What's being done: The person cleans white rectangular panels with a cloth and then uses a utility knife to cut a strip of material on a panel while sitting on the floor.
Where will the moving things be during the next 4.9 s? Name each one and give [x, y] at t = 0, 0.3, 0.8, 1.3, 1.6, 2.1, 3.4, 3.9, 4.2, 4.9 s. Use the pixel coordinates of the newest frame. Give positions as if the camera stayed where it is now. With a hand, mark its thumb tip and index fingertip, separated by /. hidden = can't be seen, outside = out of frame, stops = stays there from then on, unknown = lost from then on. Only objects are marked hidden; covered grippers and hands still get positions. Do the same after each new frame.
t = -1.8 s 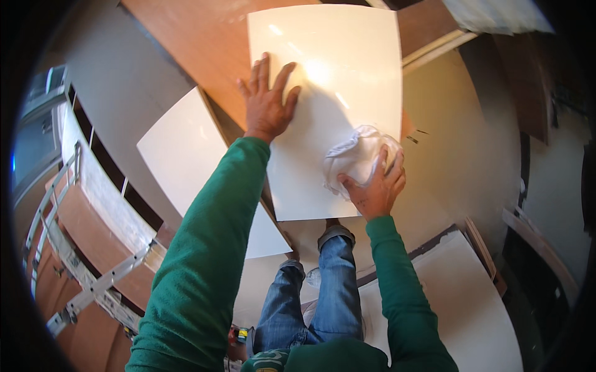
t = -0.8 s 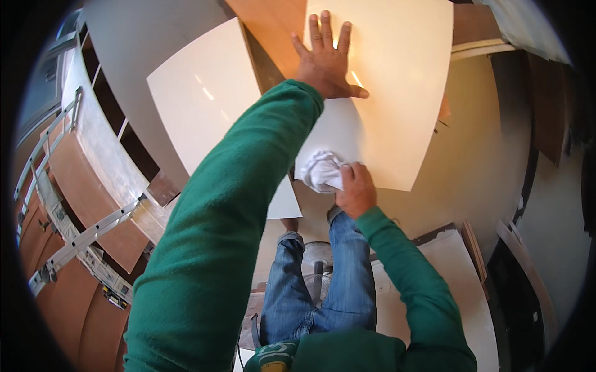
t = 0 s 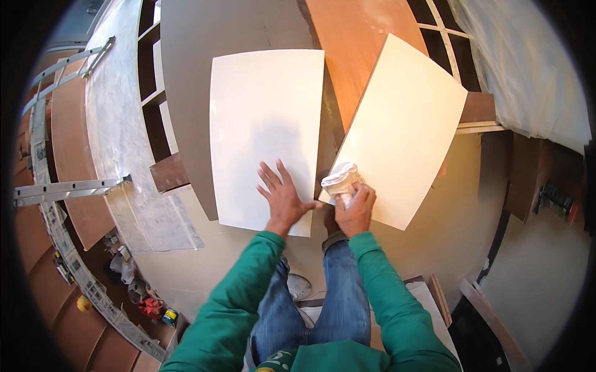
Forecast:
white cloth: [342, 181] [348, 173] [386, 75] [355, 161] [382, 57] [355, 151] [360, 68] [383, 146] [385, 130] [378, 142]
left hand: [319, 202]/[276, 158] [329, 204]/[281, 169] [332, 200]/[279, 175] [334, 187]/[277, 168] [330, 197]/[273, 179] [328, 197]/[271, 177] [326, 199]/[268, 178] [324, 195]/[269, 174] [376, 108]/[351, 82] [372, 94]/[354, 69]
right hand: [340, 196]/[358, 186] [329, 174]/[357, 172] [365, 70]/[393, 70] [348, 158]/[370, 157] [377, 51]/[398, 57] [357, 139]/[377, 136] [364, 65]/[383, 67] [384, 139]/[402, 141] [389, 128]/[406, 133] [393, 128]/[410, 122]

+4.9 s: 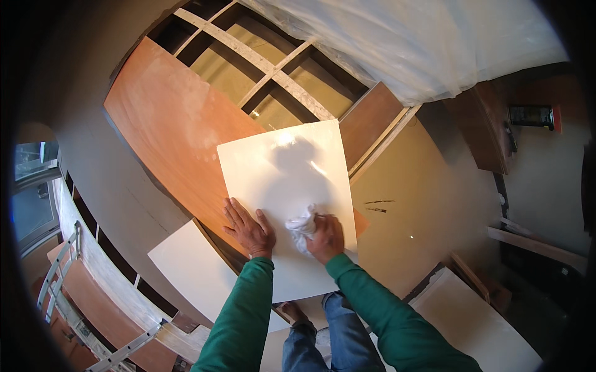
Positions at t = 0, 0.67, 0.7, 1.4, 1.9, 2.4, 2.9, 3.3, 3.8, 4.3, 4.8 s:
white cloth: [303, 227] [328, 233] [328, 225] [306, 203] [325, 263] [429, 321] [469, 181] [493, 86] [494, 94] stops
left hand: [260, 210]/[232, 199] [260, 210]/[233, 199] [261, 210]/[233, 199] [262, 210]/[236, 199] [253, 206]/[227, 195] [249, 286]/[249, 284] [358, 308]/[357, 306] [387, 301]/[384, 300] [350, 311]/[346, 309] [454, 257]/[445, 257] [451, 293]/[449, 294]
right hand: [297, 224]/[310, 205] [321, 231]/[338, 224] [323, 219]/[341, 214] [298, 202]/[320, 190] [329, 268]/[342, 253] [430, 322]/[438, 319] [482, 186]/[483, 184] [507, 105]/[507, 107] [507, 155]/[510, 149] [490, 147]/[490, 142] [488, 138]/[491, 133]

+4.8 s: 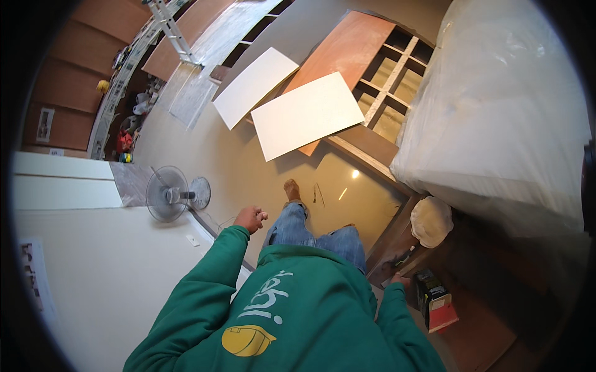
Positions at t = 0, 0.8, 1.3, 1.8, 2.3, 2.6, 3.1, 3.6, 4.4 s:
glossy white rectangular panel: [253, 86] [253, 86] [253, 86] [253, 86] [259, 89] [261, 90] [245, 79] [242, 70] [242, 69]
long flat metal file: hidden [408, 289] [368, 214] [309, 123] [310, 98] [310, 87] [289, 87] [269, 67] [323, 190]
left hand: [267, 216]/[264, 219] [262, 209]/[260, 205] [223, 191]/[222, 191] [212, 142]/[213, 148] [223, 121]/[230, 135] [232, 118]/[241, 130] [215, 95]/[220, 105] [210, 89]/[215, 99] [249, 125]/[249, 132]
right hand: [399, 273]/[405, 280] [388, 302]/[391, 306] [360, 251]/[363, 259] [289, 141]/[294, 143] [295, 97]/[294, 102] [295, 99]/[300, 105] [275, 96]/[282, 97] [254, 79]/[261, 77] [309, 184]/[314, 191]

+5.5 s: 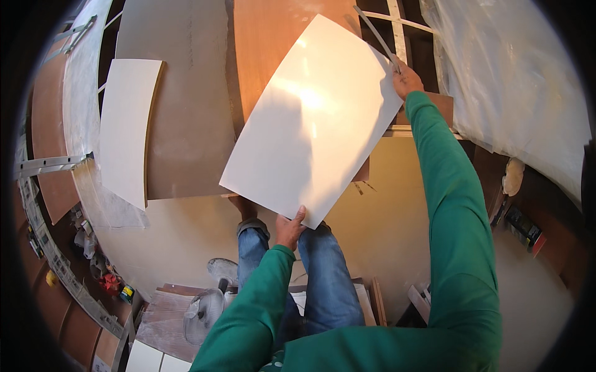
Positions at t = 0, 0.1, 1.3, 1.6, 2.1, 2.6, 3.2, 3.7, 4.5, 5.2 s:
glossy white rectangular panel: [312, 121] [311, 119] [306, 124] [297, 126] [286, 157] [269, 167] [264, 233] stops
long flat metal file: [376, 36] [375, 38] [383, 40] [379, 39] [417, 141] [410, 154] [404, 210] [322, 210] [191, 255] [161, 270]
left hand: [300, 205]/[295, 204] [301, 207]/[295, 206] [292, 214]/[287, 216] [283, 218]/[274, 213] [232, 209]/[224, 199] [226, 202]/[218, 195] [317, 322]/[315, 318] [400, 360]/[398, 348] [377, 366]/[377, 348] [343, 325]/[349, 320]
right hand: [392, 74]/[393, 55] [393, 75]/[394, 56] [398, 74]/[400, 66] [390, 66]/[392, 68] [400, 163]/[396, 161] [391, 169]/[386, 169] [427, 246]/[428, 242] [362, 212]/[370, 199] [210, 259]/[215, 242] [129, 270]/[126, 250]

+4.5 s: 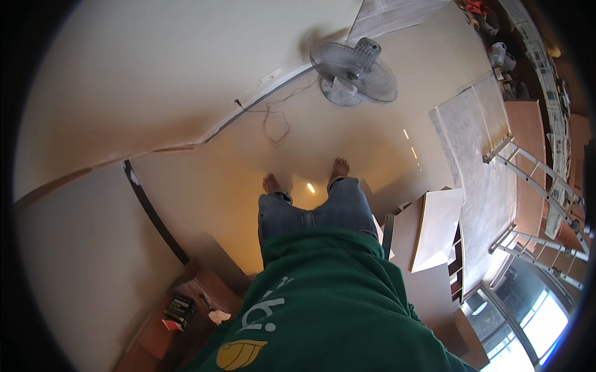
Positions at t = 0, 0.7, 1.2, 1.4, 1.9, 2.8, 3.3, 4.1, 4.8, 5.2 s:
long flat metal file: [387, 236] [414, 213] [376, 196] [376, 204] [390, 209] [325, 191] [347, 177] [328, 189] [328, 191] [316, 196]
left hand: [268, 300]/[271, 292] [288, 269]/[281, 263] [298, 266]/[296, 261] [300, 267]/[300, 263] [296, 275]/[296, 277] [311, 199]/[305, 187] [297, 190]/[285, 183] [293, 190]/[280, 185] [296, 262]/[290, 267] [298, 266]/[296, 269]
right hand: [374, 262]/[372, 263] [422, 261]/[421, 261] [385, 230]/[394, 229] [392, 229]/[402, 231] [402, 251]/[408, 247] [345, 197]/[348, 195] [344, 179]/[346, 179] [347, 189]/[341, 182] [351, 198]/[347, 188] [341, 197]/[336, 189]

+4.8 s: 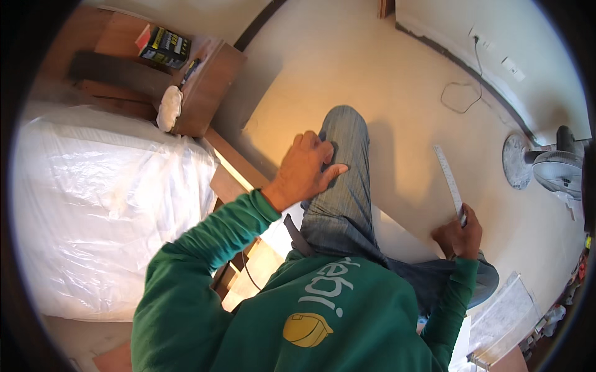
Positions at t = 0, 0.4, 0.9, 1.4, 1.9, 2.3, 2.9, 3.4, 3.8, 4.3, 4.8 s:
long flat metal file: [450, 181] [450, 163] [437, 162] [381, 183] [358, 204] [354, 203] [354, 197] [364, 207] [365, 207] [371, 215] [374, 216]
left hand: [343, 167]/[326, 161] [332, 176]/[322, 174] [300, 196]/[287, 188] [329, 174]/[329, 162] [339, 183]/[341, 184] [337, 183]/[341, 183] [337, 180]/[340, 181] [347, 188]/[349, 190] [345, 189]/[346, 192] [353, 187]/[353, 185] [353, 194]/[352, 193]
right hand: [457, 219]/[464, 206] [458, 203]/[466, 189] [447, 199]/[455, 185] [410, 216]/[410, 200] [382, 239]/[387, 230] [380, 241]/[384, 239] [380, 230]/[384, 230] [392, 243]/[394, 242] [394, 240]/[397, 238] [400, 251]/[404, 249] [403, 246]/[404, 241]

